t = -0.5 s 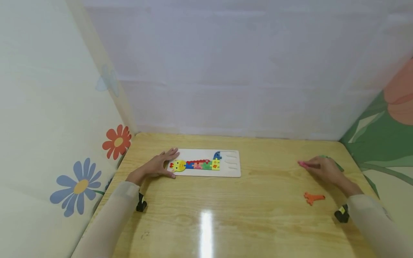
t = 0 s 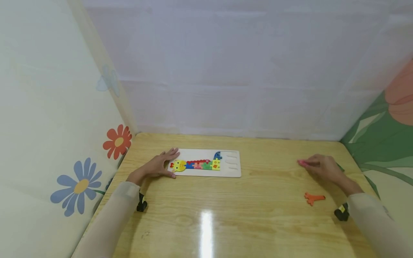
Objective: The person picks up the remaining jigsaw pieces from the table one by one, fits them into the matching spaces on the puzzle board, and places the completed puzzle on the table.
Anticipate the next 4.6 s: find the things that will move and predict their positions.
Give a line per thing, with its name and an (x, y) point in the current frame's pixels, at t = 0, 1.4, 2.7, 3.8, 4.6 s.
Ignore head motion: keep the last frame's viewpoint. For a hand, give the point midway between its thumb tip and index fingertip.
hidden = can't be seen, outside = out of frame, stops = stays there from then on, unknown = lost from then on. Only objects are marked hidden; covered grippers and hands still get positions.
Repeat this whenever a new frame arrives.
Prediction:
pink leg puzzle piece: (305, 164) (292, 159) (277, 159) (263, 161) (252, 162)
right hand: (296, 165) (285, 161) (270, 161) (257, 163) (245, 164)

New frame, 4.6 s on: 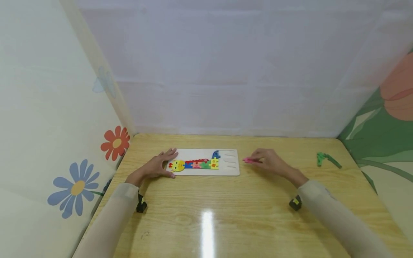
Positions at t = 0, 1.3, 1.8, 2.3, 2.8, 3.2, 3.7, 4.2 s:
pink leg puzzle piece: (250, 161) (232, 164) (228, 164) (225, 165) stops
right hand: (243, 163) (225, 166) (220, 167) (218, 167) stops

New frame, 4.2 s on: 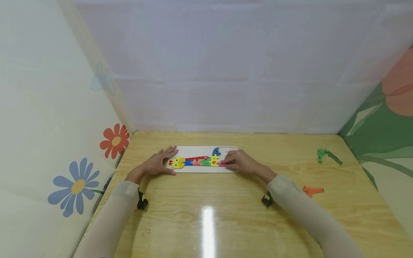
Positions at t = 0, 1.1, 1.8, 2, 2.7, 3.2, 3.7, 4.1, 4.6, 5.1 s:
right hand: (216, 166) (216, 166) (216, 166) (217, 166) (222, 163) (229, 163) (236, 163) (243, 163) (248, 163) (256, 160)

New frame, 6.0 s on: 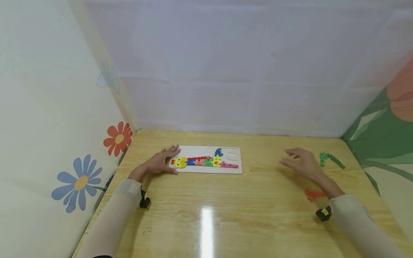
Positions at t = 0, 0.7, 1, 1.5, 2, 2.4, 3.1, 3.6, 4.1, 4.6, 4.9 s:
right hand: (276, 156) (288, 155) (293, 156) (301, 156) (307, 157) (310, 158) (315, 160) stops

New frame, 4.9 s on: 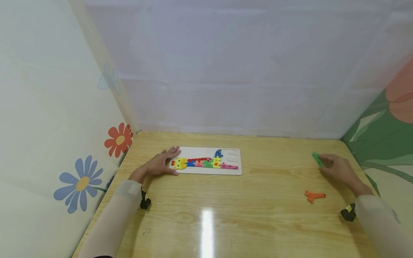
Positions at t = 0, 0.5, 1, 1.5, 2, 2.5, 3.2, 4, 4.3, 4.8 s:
light green leg puzzle piece: (318, 158) (318, 158) (317, 158) (315, 158) (313, 158) (311, 159) (310, 159) (308, 159) (306, 159) (303, 157)
right hand: (312, 162) (312, 160) (310, 160) (308, 160) (307, 160) (307, 160) (307, 160) (303, 160) (301, 160) (298, 158)

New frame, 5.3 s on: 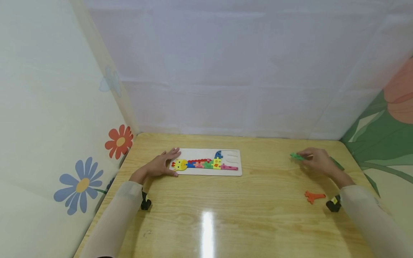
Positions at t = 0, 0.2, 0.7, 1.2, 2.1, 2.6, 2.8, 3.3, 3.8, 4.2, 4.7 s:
light green leg puzzle piece: (297, 157) (296, 157) (290, 157) (287, 158) (277, 158) (271, 158) (269, 158) (264, 160) (256, 160) (252, 160) (245, 161)
right hand: (293, 158) (291, 158) (286, 159) (281, 159) (272, 159) (266, 159) (264, 160) (258, 161) (251, 162) (246, 162) (239, 162)

